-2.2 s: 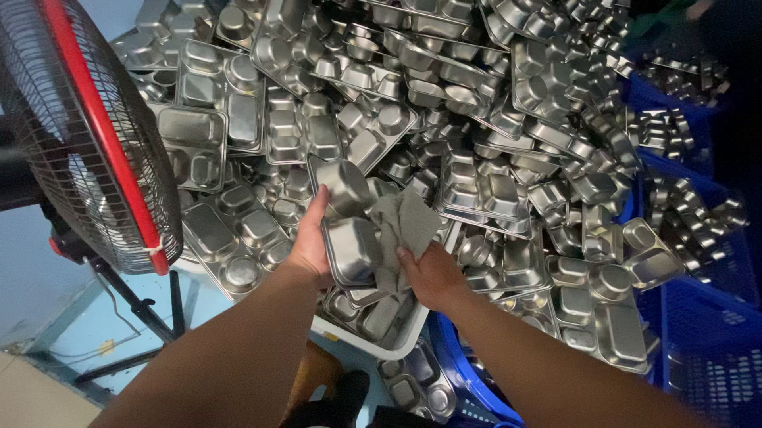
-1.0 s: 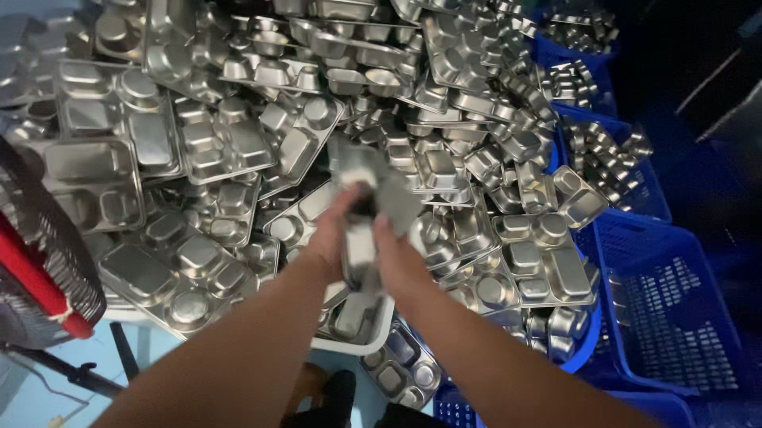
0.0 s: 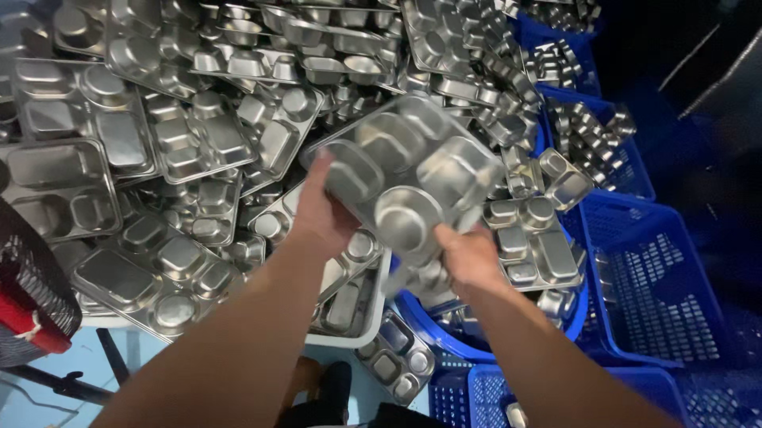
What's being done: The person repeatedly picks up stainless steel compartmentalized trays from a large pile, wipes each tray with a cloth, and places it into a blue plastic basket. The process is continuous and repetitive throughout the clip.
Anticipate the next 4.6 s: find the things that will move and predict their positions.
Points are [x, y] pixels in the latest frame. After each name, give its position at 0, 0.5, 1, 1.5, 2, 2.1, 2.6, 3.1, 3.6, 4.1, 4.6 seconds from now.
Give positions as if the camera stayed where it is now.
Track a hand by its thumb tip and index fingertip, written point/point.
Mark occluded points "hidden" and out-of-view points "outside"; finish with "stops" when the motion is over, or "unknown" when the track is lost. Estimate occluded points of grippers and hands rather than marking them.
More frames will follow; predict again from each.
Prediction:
grey wiping cloth: [431, 273] [423, 215] [405, 194] [433, 221] [426, 239] [454, 252] [441, 321] outside outside [496, 383] [383, 321]
steel compartment tray: [405, 178] [405, 177] [426, 237] [429, 261] [415, 238] [415, 240] [438, 220] outside [544, 415] stops
left hand: [318, 156]/[339, 168] [345, 157]/[353, 154] [358, 174]/[390, 184] [364, 185]/[391, 192] [346, 179]/[371, 182] [348, 180]/[371, 184] [403, 184]/[414, 190] [518, 397]/[514, 395] outside [545, 335]/[527, 369] [371, 288]/[376, 286]
right hand: [439, 229]/[437, 226] [389, 248]/[388, 251] [365, 262]/[377, 224] [428, 211]/[432, 193] [421, 256]/[424, 236] [446, 244]/[458, 247] [449, 298]/[460, 314] outside outside [513, 377]/[491, 364] [424, 307]/[420, 304]

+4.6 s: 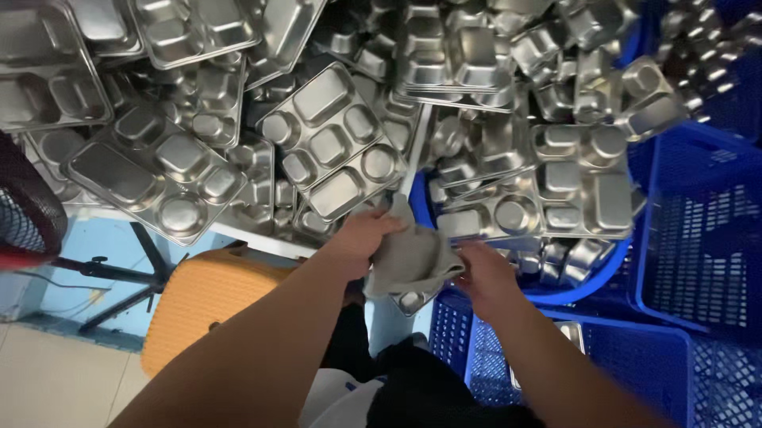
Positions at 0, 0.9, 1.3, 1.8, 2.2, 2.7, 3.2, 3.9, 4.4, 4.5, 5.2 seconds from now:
grey wiping cloth: [411, 256] [397, 170] [392, 190] [406, 217] [403, 229] [409, 230] [412, 218] [539, 206] [581, 249] [574, 265] [655, 144]
steel compartment tray: [319, 128] [319, 128] [319, 128] [319, 128] [340, 128] [341, 140] [318, 103] [478, 142] [491, 124] [469, 127] [480, 208]
left hand: [402, 221]/[407, 216] [388, 176]/[377, 157] [378, 151]/[404, 165] [315, 165]/[319, 164] [318, 145]/[302, 148] [326, 160]/[300, 168] [288, 106]/[296, 105] [435, 223]/[501, 206] [415, 160]/[408, 121] [405, 147]/[415, 123] [428, 181]/[437, 154]
right hand: [459, 246]/[453, 240] [412, 178]/[397, 177] [377, 202]/[381, 192] [415, 237]/[414, 225] [417, 226]/[409, 225] [424, 226]/[417, 226] [435, 200]/[430, 204] [629, 60]/[540, 64] [582, 198]/[579, 178] [566, 218]/[564, 189] [616, 135]/[617, 126]

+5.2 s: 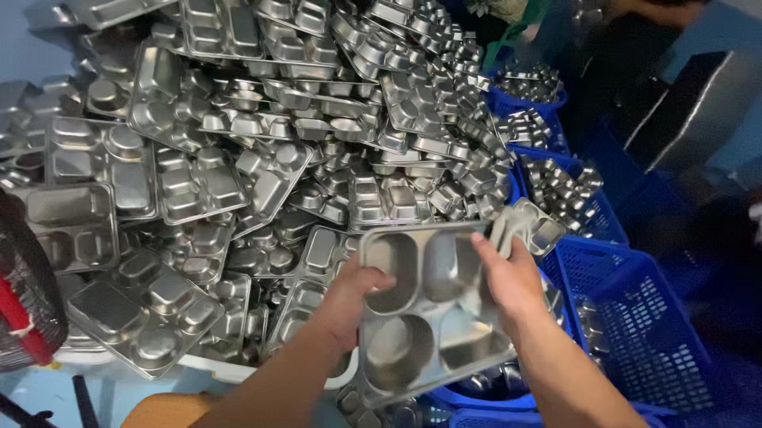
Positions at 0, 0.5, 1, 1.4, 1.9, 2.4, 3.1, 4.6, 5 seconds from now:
grey wiping cloth: [505, 244] [432, 283] [380, 267] [335, 315] [352, 318] [390, 397] outside [673, 388] [676, 369]
steel compartment tray: [431, 309] [416, 308] [398, 266] [351, 251] [320, 261] [372, 280] outside [537, 316] [533, 304]
left hand: [383, 276]/[388, 263] [385, 269]/[389, 249] [345, 222]/[371, 224] [285, 212]/[328, 220] [243, 228]/[293, 229] [323, 253]/[350, 254] outside [500, 278]/[547, 284] [496, 264]/[537, 267]
right hand: [481, 240]/[487, 238] [446, 250]/[434, 255] [351, 323]/[354, 292] [334, 287]/[331, 284] [352, 265]/[372, 263] [415, 340]/[395, 354] outside [750, 388]/[704, 363] [747, 350]/[676, 315]

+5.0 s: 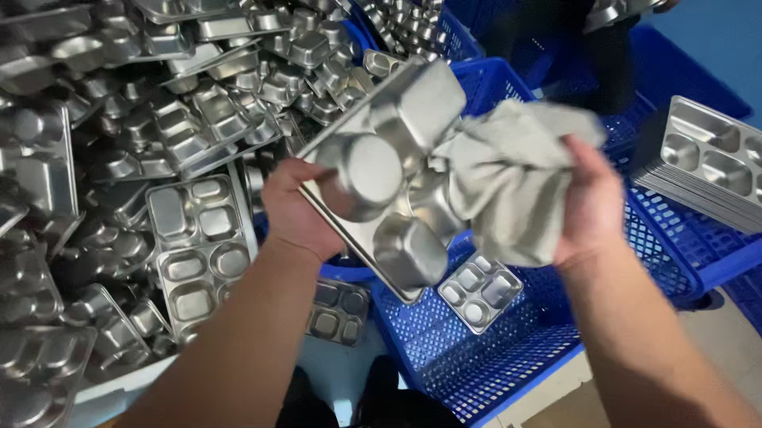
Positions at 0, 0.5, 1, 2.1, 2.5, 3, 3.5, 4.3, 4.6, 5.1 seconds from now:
grey wiping cloth: [518, 178] [537, 212] [470, 237] [547, 402] [525, 390] [447, 261] [328, 271] [334, 338] [314, 322] [300, 302]
steel compartment tray: [387, 172] [395, 171] [398, 190] [488, 333] [488, 280] stops
steel compartment tray: [205, 285] [205, 285] [205, 285] [205, 285] [205, 285] [205, 285] [205, 285] [205, 285] [205, 285] [226, 280]
left hand: [312, 160]/[363, 137] [299, 160]/[338, 137] [374, 167]/[398, 160] [458, 314]/[435, 294] [439, 321]/[426, 317] [420, 257]/[412, 230] [345, 281]/[336, 242] [258, 388]/[250, 394] [217, 296]/[220, 300] [198, 257]/[194, 254]
right hand: [569, 133]/[509, 121] [591, 194]/[547, 187] [506, 217]/[467, 216] [566, 382]/[552, 383] [552, 379]/[524, 367] [487, 247]/[472, 242] [377, 238]/[350, 274] [338, 317]/[334, 322] [318, 311]/[320, 312] [303, 292]/[306, 301]

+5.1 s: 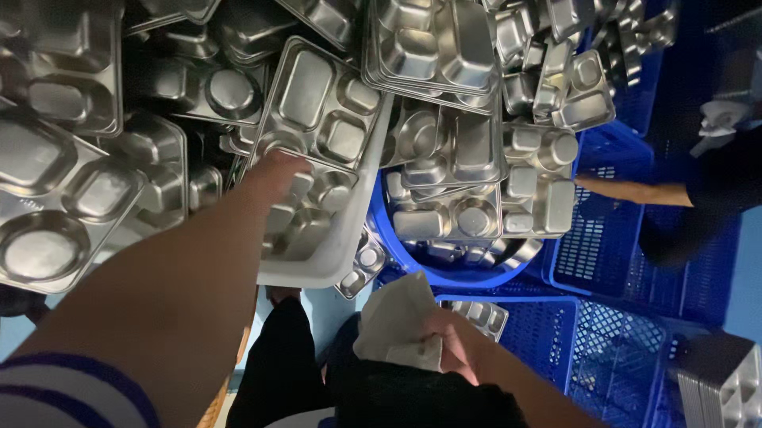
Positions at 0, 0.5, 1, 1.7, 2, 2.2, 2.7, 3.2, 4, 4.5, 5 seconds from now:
grey wiping cloth: [399, 323] [392, 336] [386, 354] outside hidden hidden outside outside hidden hidden hidden
steel compartment tray: [304, 204] [307, 213] [297, 270] [465, 287] outside outside [604, 356] hidden outside outside hidden
left hand: [306, 167]/[295, 152] [303, 193]/[285, 186] [296, 274]/[302, 264] outside/[515, 286] unknown
right hand: [418, 325]/[399, 322] [421, 334]/[406, 340] [410, 340]/[389, 334] outside/[513, 354] unknown

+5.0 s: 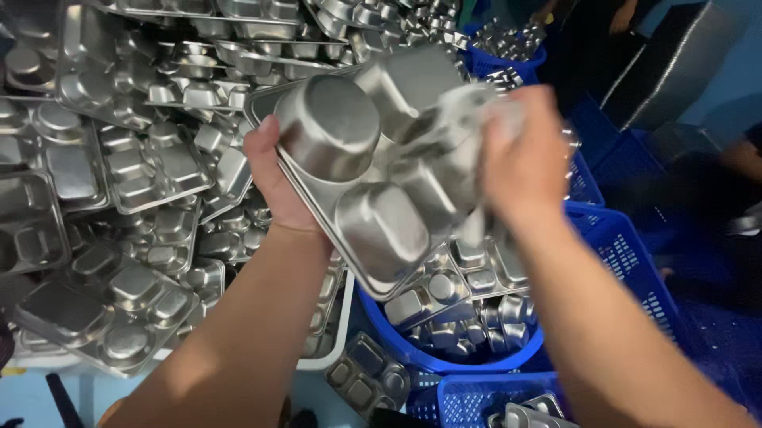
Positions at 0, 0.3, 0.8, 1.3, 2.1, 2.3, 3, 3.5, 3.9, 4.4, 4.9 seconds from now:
grey wiping cloth: [467, 137] [460, 124] [438, 118] [473, 144] [501, 146] [527, 223] [513, 364] outside outside outside outside
steel compartment tray: [367, 166] [382, 203] [385, 220] [376, 218] [373, 217] [396, 222] [431, 242] [539, 342] outside [610, 419] [644, 407]
left hand: [266, 118]/[332, 90] [315, 140]/[371, 122] [351, 158]/[398, 142] [316, 158]/[385, 151] [314, 166]/[373, 164] [282, 150]/[347, 137] [366, 156]/[437, 171] outside/[600, 382] [493, 398]/[490, 408] [543, 397]/[511, 365] [573, 422]/[552, 398]
right hand: [495, 114]/[507, 101] [439, 129]/[420, 123] [463, 115]/[465, 109] [493, 118]/[500, 118] [518, 107]/[518, 114] [527, 170]/[527, 176] [560, 266]/[528, 274] [580, 395]/[556, 395] outside outside [603, 416]/[586, 397]

